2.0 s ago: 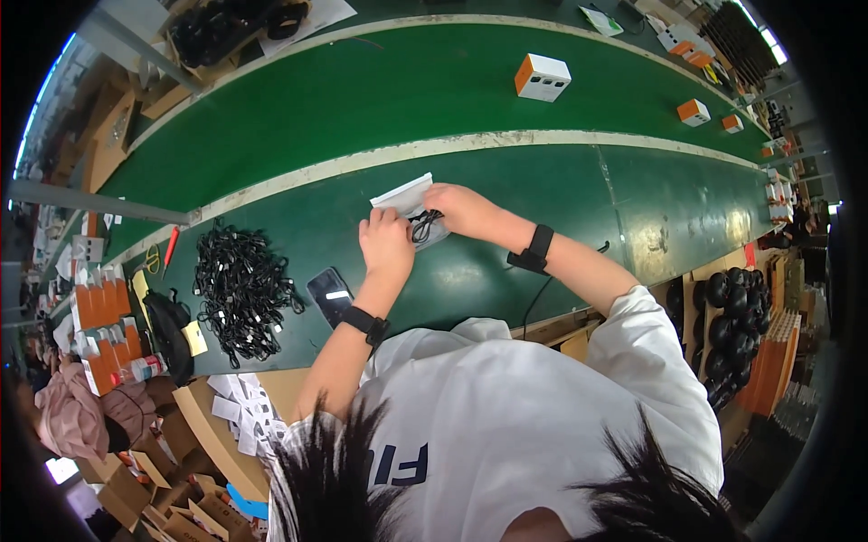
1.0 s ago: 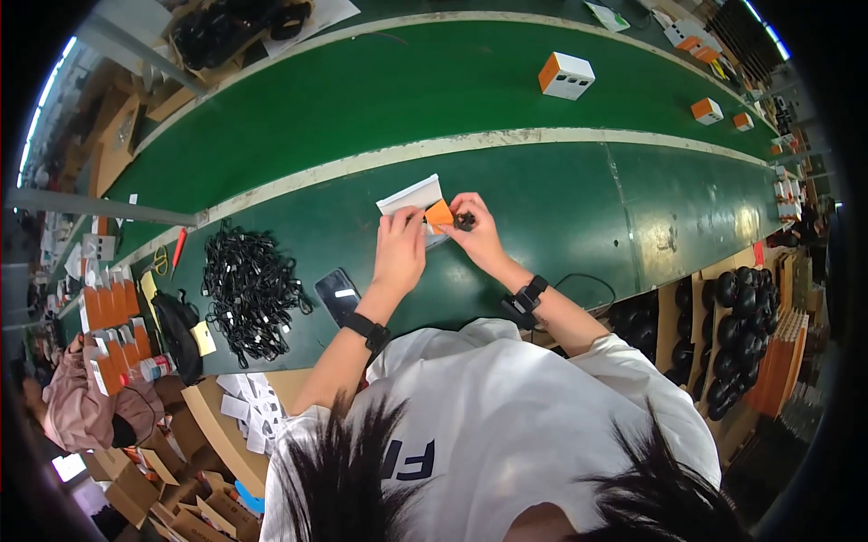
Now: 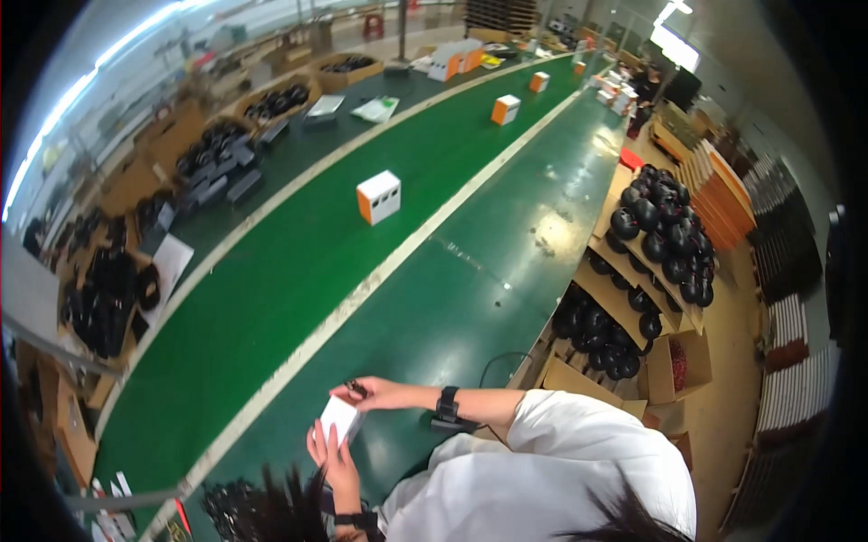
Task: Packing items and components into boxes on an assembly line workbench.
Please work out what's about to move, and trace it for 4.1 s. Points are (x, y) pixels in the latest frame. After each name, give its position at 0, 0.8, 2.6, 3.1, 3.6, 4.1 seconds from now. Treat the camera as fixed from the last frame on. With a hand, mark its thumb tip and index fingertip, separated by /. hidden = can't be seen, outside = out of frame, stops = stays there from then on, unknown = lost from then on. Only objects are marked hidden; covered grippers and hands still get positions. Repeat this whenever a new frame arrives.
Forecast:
white and orange product box: (339, 420) (335, 428) (357, 418) (360, 401) (300, 263) (335, 226)
bundled black cable: (357, 389) (347, 403) (396, 432) (397, 392) (394, 376) (396, 386)
left hand: (342, 443)/(333, 427) (347, 454)/(341, 437) (362, 440)/(351, 417) (352, 428)/(322, 406) (287, 284)/(268, 258) (332, 238)/(319, 213)
right hand: (354, 409)/(349, 400) (356, 427)/(333, 407) (378, 422)/(384, 416) (385, 394)/(390, 389) (406, 374)/(401, 367) (403, 386)/(403, 380)

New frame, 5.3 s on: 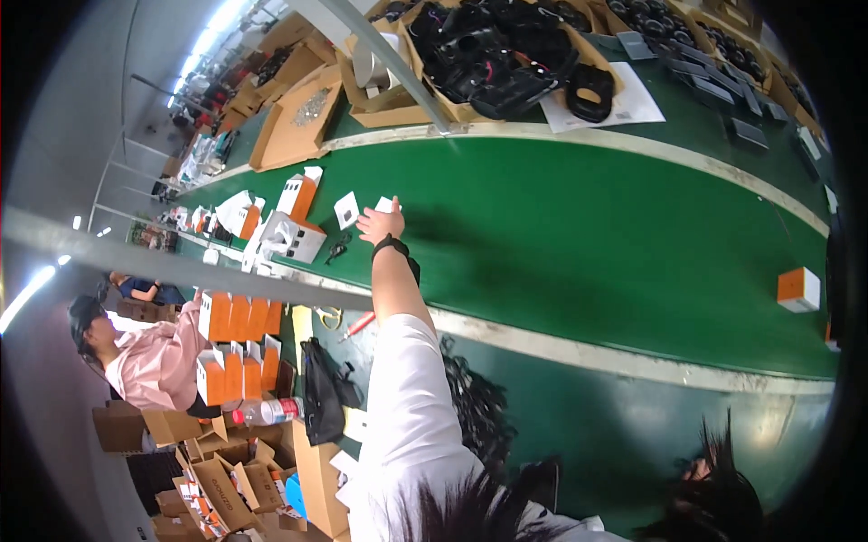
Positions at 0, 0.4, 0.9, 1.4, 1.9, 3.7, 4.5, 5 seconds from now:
white and orange product box: (294, 238) (294, 238) (294, 238) (294, 238) (294, 238) (294, 238) (276, 273) (528, 498)
bundled black cable: (339, 247) (339, 247) (339, 247) (339, 247) (339, 247) (368, 270) (561, 335) outside
white paper card: (385, 205) (385, 205) (385, 205) (385, 205) (420, 232) hidden hidden hidden
white printed paper card: (347, 210) (347, 210) (343, 211) (392, 181) (417, 212) hidden hidden hidden
left hand: (397, 199)/(365, 211) (362, 203)/(335, 213) (355, 216)/(323, 234) (397, 201)/(390, 204) (428, 228)/(405, 221) (319, 372)/(316, 364) (296, 287)/(273, 276) (521, 506)/(505, 468)
right hand: (688, 455)/(690, 453) (677, 405)/(678, 403) (703, 455)/(700, 453) (695, 452)/(704, 441) (688, 434)/(692, 429) (407, 265)/(398, 258) (597, 306)/(610, 301) (681, 506)/(690, 510)

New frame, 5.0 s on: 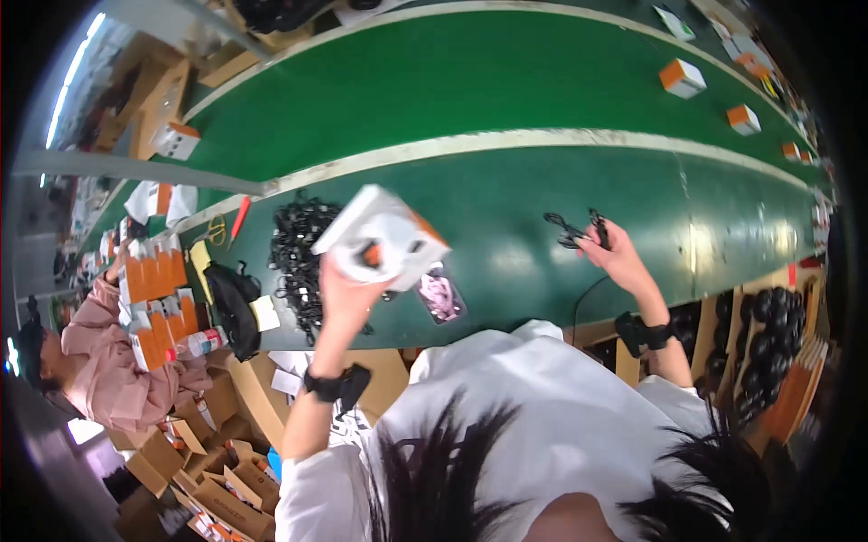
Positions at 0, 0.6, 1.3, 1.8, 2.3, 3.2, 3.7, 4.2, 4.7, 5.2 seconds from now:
white and orange product box: (384, 241) (555, 264) (556, 250) (562, 256) (549, 252) (545, 233) (541, 230) (549, 240) stops
bundled black cable: (599, 229) (602, 252) (627, 242) (578, 264) (564, 251) (547, 235) (532, 238) stops
left hand: (396, 269)/(362, 237) (542, 278)/(514, 239) (539, 257)/(532, 255) (548, 275)/(541, 266) (557, 280)/(556, 261) (544, 253)/(545, 243) (554, 273)/(548, 245) (547, 272)/(538, 232) (543, 287)/(543, 254) (544, 282)/(540, 245)
right hand: (579, 237)/(594, 239) (588, 254)/(599, 262) (619, 243)/(618, 245) (573, 271)/(580, 263) (570, 256)/(566, 242) (559, 238)/(559, 231) (552, 244)/(546, 233) (569, 255)/(575, 229) (553, 256)/(550, 239) (553, 258)/(552, 243)

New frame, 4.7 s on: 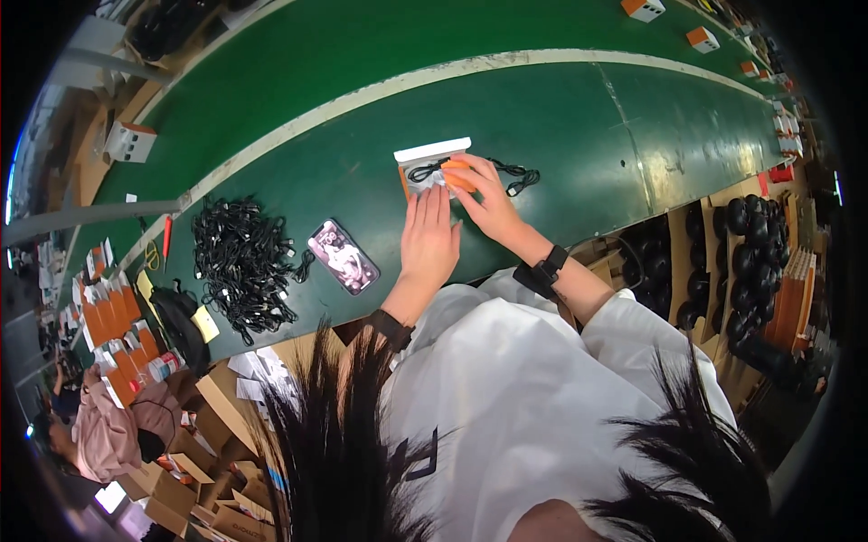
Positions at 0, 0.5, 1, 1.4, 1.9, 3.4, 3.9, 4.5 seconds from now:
white and orange product box: (434, 169) (435, 169) (432, 175) (434, 176) (444, 177) (519, 20) (562, 8) (562, 8)
bundled black cable: hidden hidden hidden hidden hidden (172, 213) (174, 209) (164, 229)
white printed paper card: (132, 198) (132, 198) (132, 198) (132, 198) (132, 198) (132, 198) (132, 198) (163, 169)
left hand: (456, 228)/(444, 190) (456, 222)/(438, 181) (433, 211)/(417, 176) (417, 192)/(400, 173) (435, 205)/(437, 178) (154, 223)/(156, 230) (178, 203)/(175, 208) (157, 222)/(162, 221)
right hand: (458, 191)/(449, 172) (458, 192)/(452, 176) (458, 190)/(454, 175) (456, 187)/(466, 148) (468, 196)/(453, 174) (538, 16)/outside (197, 159)/(190, 157) (169, 193)/(167, 171)

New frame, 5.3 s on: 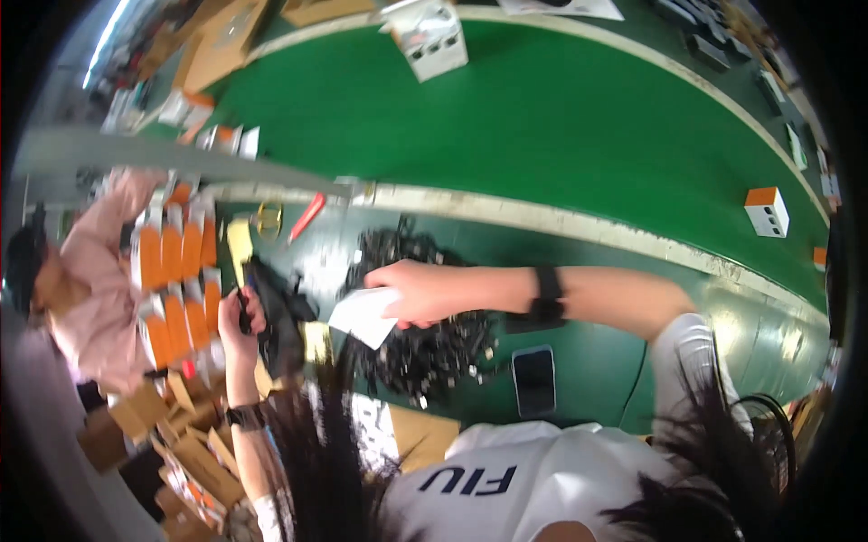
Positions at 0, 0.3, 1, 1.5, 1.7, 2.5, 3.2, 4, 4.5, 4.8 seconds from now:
white and orange product box: (429, 38) (429, 38) (429, 38) (507, 58) (599, 156) (677, 368) (673, 354) (671, 349) (666, 341) (672, 349)
bundled black cable: (245, 312) (268, 398) (547, 102) (625, 159) (641, 236) (674, 352) (645, 332) (651, 334) (661, 340) (667, 344)
white printed paper card: (365, 316) (328, 414) hidden hidden hidden hidden hidden hidden hidden hidden
left hand: (230, 289)/(244, 295) (266, 379)/(276, 385) (482, 65)/(453, 71) (464, 52)/(457, 61) (548, 135)/(537, 142) (634, 343)/(633, 330) (634, 348)/(640, 336) (636, 341)/(637, 340) (638, 348)/(642, 340) (642, 340)/(645, 325)
right hand: (381, 313)/(369, 302) (346, 418)/(333, 385) (545, 119)/(538, 99) (623, 171)/(616, 162) (638, 244)/(636, 228) (669, 358)/(680, 349) (646, 344)/(653, 329) (655, 337)/(657, 331) (639, 331)/(639, 323) (665, 344)/(661, 332)

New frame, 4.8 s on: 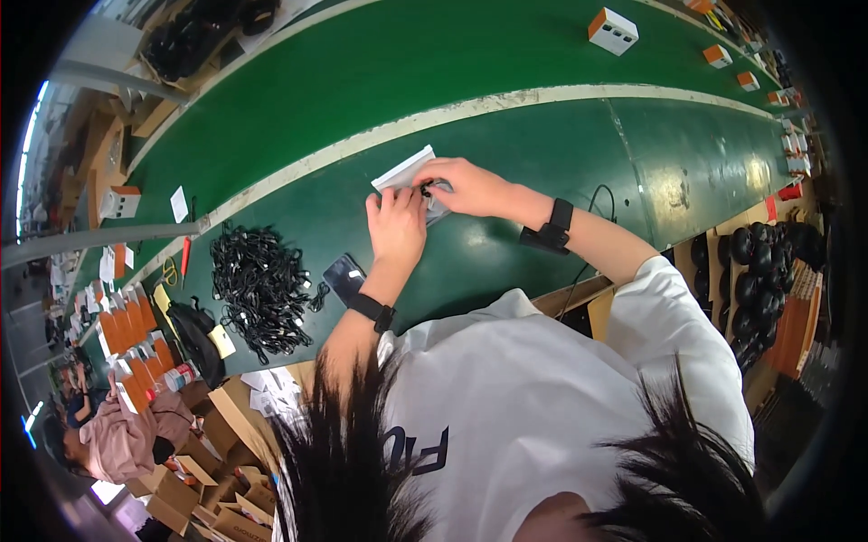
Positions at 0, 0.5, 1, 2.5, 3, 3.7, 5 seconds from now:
white and orange product box: (412, 186) (417, 187) (419, 183) (418, 198) (426, 194) (413, 191) (401, 39)
bundled black cable: (582, 219) (582, 219) (582, 219) (582, 219) (582, 219) (582, 219) (602, 225)
left hand: (422, 204)/(416, 191) (428, 209)/(420, 190) (435, 209)/(431, 188) (415, 228)/(422, 204) (428, 231)/(434, 205) (418, 233)/(420, 202) (404, 61)/(383, 32)
right hand: (432, 191)/(418, 183) (447, 181)/(437, 169) (448, 189)/(439, 170) (451, 213)/(441, 202) (460, 208)/(455, 203) (476, 248)/(465, 241) (599, 232)/(599, 224)

